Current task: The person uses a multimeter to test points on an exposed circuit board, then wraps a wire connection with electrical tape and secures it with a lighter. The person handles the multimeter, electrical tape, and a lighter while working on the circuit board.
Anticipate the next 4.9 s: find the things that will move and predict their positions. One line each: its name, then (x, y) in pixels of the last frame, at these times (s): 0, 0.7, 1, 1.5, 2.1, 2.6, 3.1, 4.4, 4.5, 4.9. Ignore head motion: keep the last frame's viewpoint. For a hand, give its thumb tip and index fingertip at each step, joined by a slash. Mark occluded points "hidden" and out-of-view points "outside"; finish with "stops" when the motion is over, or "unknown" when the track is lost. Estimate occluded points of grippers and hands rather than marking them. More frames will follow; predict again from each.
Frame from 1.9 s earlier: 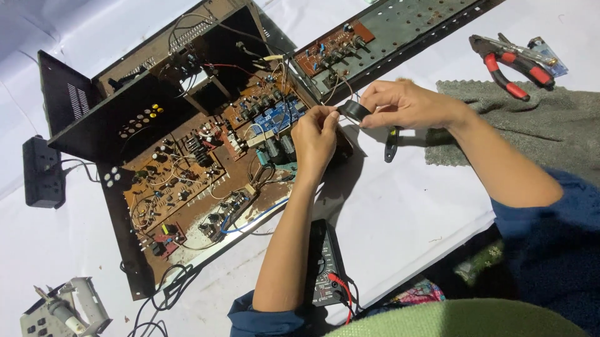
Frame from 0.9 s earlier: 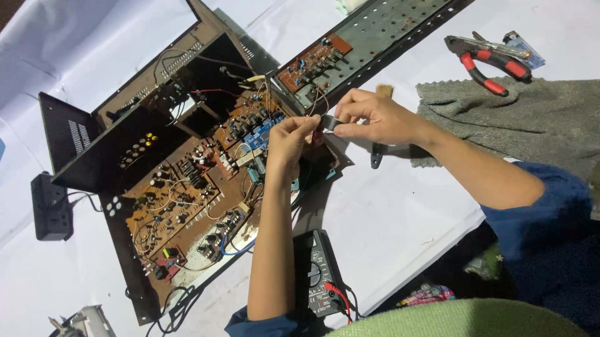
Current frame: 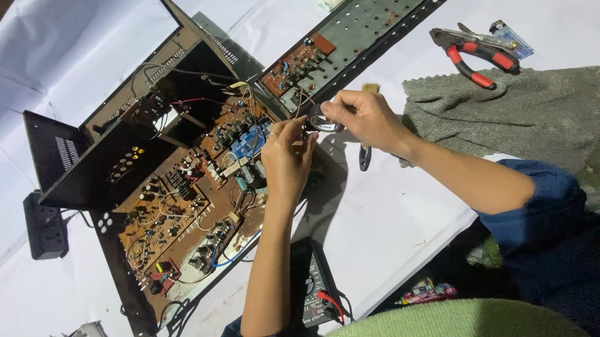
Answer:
black electrical tape roll: (324, 124) (325, 124) (321, 128) (318, 126) (315, 133) (315, 132) (311, 130) (311, 135) (309, 135) (301, 133)
spliced blue and brown wire: (306, 124) (307, 122) (304, 120) (305, 124) (304, 127) (302, 126) (302, 121) (313, 128) (312, 129) (312, 138)
left hand: (312, 136)/(306, 120) (304, 130)/(304, 120) (299, 128)/(300, 120) (302, 128)/(304, 128) (302, 128)/(304, 130) (299, 127)/(300, 128) (302, 122)/(301, 128) (311, 126)/(291, 121) (305, 122)/(291, 124) (300, 118)/(283, 116)
right hand: (323, 107)/(336, 127) (324, 106)/(331, 129) (324, 117)/(336, 134) (326, 133)/(332, 135) (325, 145)/(330, 141) (327, 144)/(322, 132) (324, 144)/(318, 139) (311, 124)/(310, 128) (311, 124)/(312, 127) (311, 131)/(313, 133)

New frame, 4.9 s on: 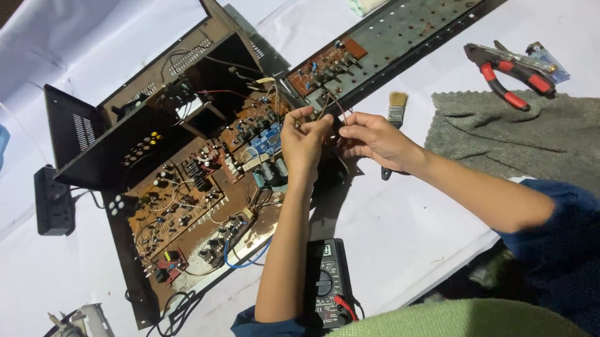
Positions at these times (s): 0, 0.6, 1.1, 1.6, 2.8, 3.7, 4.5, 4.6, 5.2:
black electrical tape roll: (327, 130) (318, 129) (313, 126) (314, 123) (325, 117) (324, 120) (326, 123) stops
clear-handled tool with gold cap: (521, 59) (521, 59) (521, 59) (521, 59) (521, 59) (446, 82) (361, 133) (360, 137) (347, 154)
spliced blue and brown wire: (338, 137) (335, 145) (336, 146) (335, 146) (333, 132) (333, 140) (331, 142) stops
left hand: (328, 116)/(310, 112) (320, 119)/(299, 123) (311, 119)/(287, 127) (300, 118)/(280, 131) (328, 125)/(325, 108) (331, 149)/(324, 97) (331, 151)/(332, 96) (331, 153)/(333, 96) (324, 156)/(328, 95)
right hand: (338, 129)/(340, 132) (335, 135)/(336, 130) (337, 138)/(333, 127) (337, 138)/(336, 131) (421, 77)/(413, 62) (440, 87)/(445, 72) (348, 142)/(363, 122) (346, 145)/(362, 128) (336, 157)/(353, 153)

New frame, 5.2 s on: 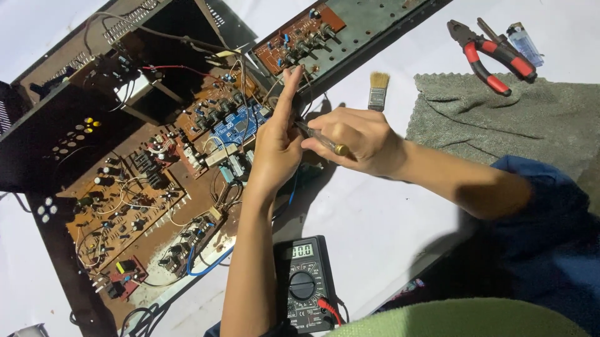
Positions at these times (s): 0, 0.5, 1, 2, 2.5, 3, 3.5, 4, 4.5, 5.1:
black electrical tape roll: (296, 105) (294, 105) (291, 104) (287, 103) (291, 100) (284, 102) (285, 105) (287, 105) (293, 106) (285, 102)
clear-handled tool with gold cap: (322, 139) (320, 145) (351, 112) (344, 123) (333, 136) (348, 88) (351, 113) (341, 121) (329, 120) (352, 108)
left hand: (293, 140)/(295, 67) (293, 139)/(290, 70) (296, 141)/(280, 67) (296, 145)/(280, 66) (291, 144)/(284, 69) (294, 143)/(268, 70) (295, 143)/(262, 69) (294, 143)/(266, 71) (297, 143)/(274, 76) (292, 144)/(264, 71)
right hand: (308, 142)/(328, 138) (304, 141)/(327, 144) (337, 106)/(350, 99) (329, 128)/(351, 116) (316, 141)/(335, 130) (335, 92)/(347, 86) (338, 112)/(355, 109) (325, 120)/(344, 119) (317, 118)/(331, 117) (336, 106)/(354, 100)

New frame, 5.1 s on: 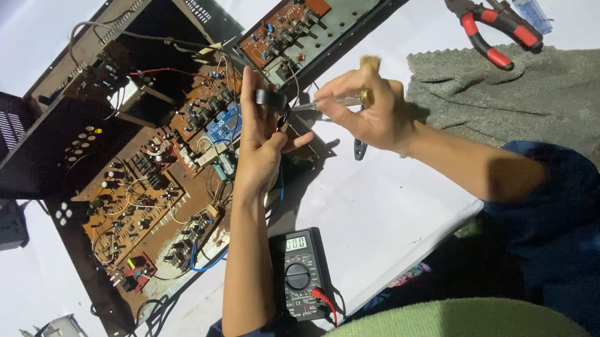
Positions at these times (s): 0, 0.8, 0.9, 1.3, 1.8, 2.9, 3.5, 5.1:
black electrical tape roll: (270, 98) (279, 113) (273, 116) (254, 113) (282, 142) (347, 109) (342, 147) (345, 247)
clear-handled tool with gold cap: (335, 102) (316, 115) (319, 108) (320, 113) (384, 37) (350, 77) (338, 125) (394, 199)
spliced blue and brown wire: (283, 122) (291, 125) (287, 125) (285, 113) (293, 116) (303, 94) (305, 103) (284, 129)
left hand: (283, 140)/(244, 67) (280, 128)/(263, 80) (275, 130)/(259, 84) (245, 108)/(237, 87) (270, 131)/(277, 141) (303, 103)/(301, 97) (301, 100)/(299, 104) (346, 245)/(341, 220)
right hand: (320, 100)/(339, 92) (305, 109)/(318, 111) (305, 106)/(318, 108) (312, 108)/(322, 108) (401, 2)/(389, 10) (345, 100)/(351, 116) (340, 133)/(343, 133) (358, 195)/(344, 198)

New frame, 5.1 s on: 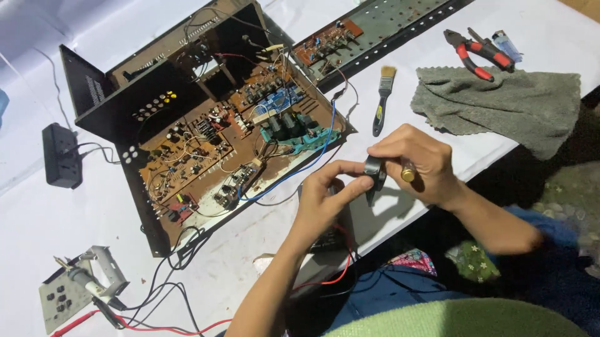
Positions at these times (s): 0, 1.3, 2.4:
black electrical tape roll: (374, 172) hidden (499, 36)
clear-handled tool with gold cap: (403, 168) hidden (533, 30)
spliced blue and brown wire: (337, 95) (337, 95) (325, 102)
left hand: (370, 189)/(364, 176) (329, 225)/(328, 205) (321, 119)/(319, 113)
right hand: (379, 154)/(369, 153) (373, 111)/(356, 93) (342, 100)/(331, 80)

